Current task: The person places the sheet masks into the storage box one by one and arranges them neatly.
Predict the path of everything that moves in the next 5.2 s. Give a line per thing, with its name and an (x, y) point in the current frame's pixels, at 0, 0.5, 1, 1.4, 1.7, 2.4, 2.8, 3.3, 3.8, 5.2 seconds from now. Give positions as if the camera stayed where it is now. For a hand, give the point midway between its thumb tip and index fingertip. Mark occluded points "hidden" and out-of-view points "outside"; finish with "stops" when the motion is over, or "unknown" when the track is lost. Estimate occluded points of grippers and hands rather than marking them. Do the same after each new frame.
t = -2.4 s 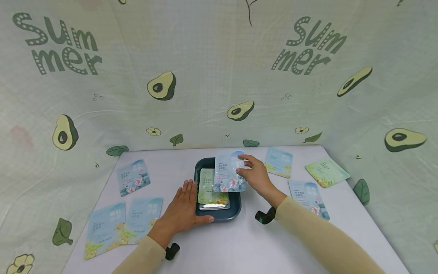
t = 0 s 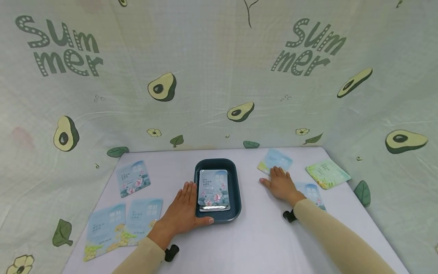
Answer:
blue sheet mask with yellow flowers: (275, 164) (258, 185) (258, 186) (258, 186) (258, 187) (258, 187) (257, 186) (258, 185) (257, 182) (237, 169)
right hand: (269, 175) (260, 203) (263, 182) (263, 183) (263, 182) (262, 184) (262, 183) (263, 177) (262, 179) (246, 164)

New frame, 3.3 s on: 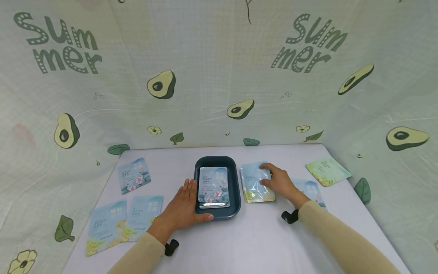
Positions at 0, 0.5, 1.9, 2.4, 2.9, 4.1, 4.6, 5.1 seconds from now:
blue sheet mask with yellow flowers: (257, 183) (257, 180) (237, 166) (215, 177) (210, 184) (213, 186) stops
blue sheet mask with pink flowers: (309, 197) (309, 197) (309, 197) (309, 197) (309, 197) (308, 198) (299, 194) (266, 180)
right hand: (263, 175) (262, 176) (245, 162) (221, 171) (216, 180) (293, 191) (309, 206) (270, 182)

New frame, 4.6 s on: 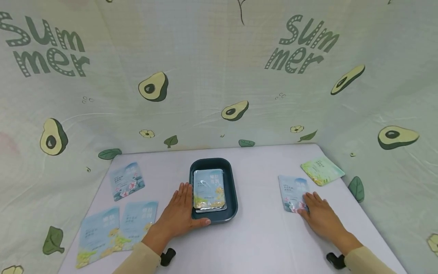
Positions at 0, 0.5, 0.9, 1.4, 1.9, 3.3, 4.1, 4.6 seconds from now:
blue sheet mask with pink flowers: (295, 194) (262, 181) (261, 182) (262, 180) (262, 178) (255, 169) (236, 170) (212, 181)
right hand: (305, 207) (266, 183) (264, 178) (267, 176) (269, 173) (264, 161) (243, 160) (218, 172)

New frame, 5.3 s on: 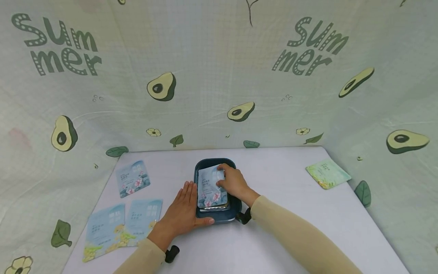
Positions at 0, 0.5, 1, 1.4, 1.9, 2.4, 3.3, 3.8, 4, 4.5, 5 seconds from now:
green sheet mask packet: (328, 174) (328, 174) (328, 174) (330, 172) (322, 171) (284, 172) (258, 192) (257, 192) (257, 190) (261, 185) (262, 185)
right hand: (218, 177) (227, 166) (283, 164) (316, 173) (312, 178) (278, 182) (260, 188) (257, 187) (259, 186) (265, 180) (263, 176)

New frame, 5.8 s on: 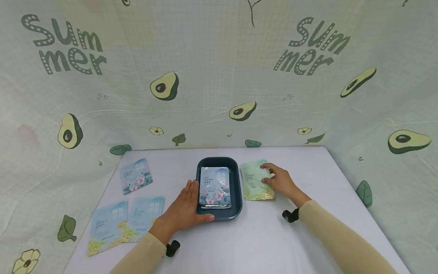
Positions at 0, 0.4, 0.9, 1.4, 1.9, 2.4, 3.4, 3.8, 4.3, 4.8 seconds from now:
green sheet mask packet: (257, 180) (259, 176) (258, 169) (247, 168) (227, 175) (214, 181) stops
right hand: (264, 175) (268, 169) (268, 162) (256, 161) (235, 168) (221, 173) (230, 168) (238, 186) (234, 203) (234, 203)

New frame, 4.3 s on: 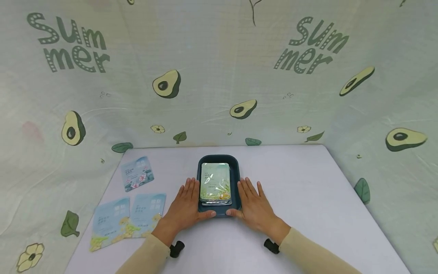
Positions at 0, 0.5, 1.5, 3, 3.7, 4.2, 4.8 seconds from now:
blue sheet mask with yellow flowers: (146, 215) (146, 215) (151, 210) (173, 188) (175, 178) (179, 180) (185, 182)

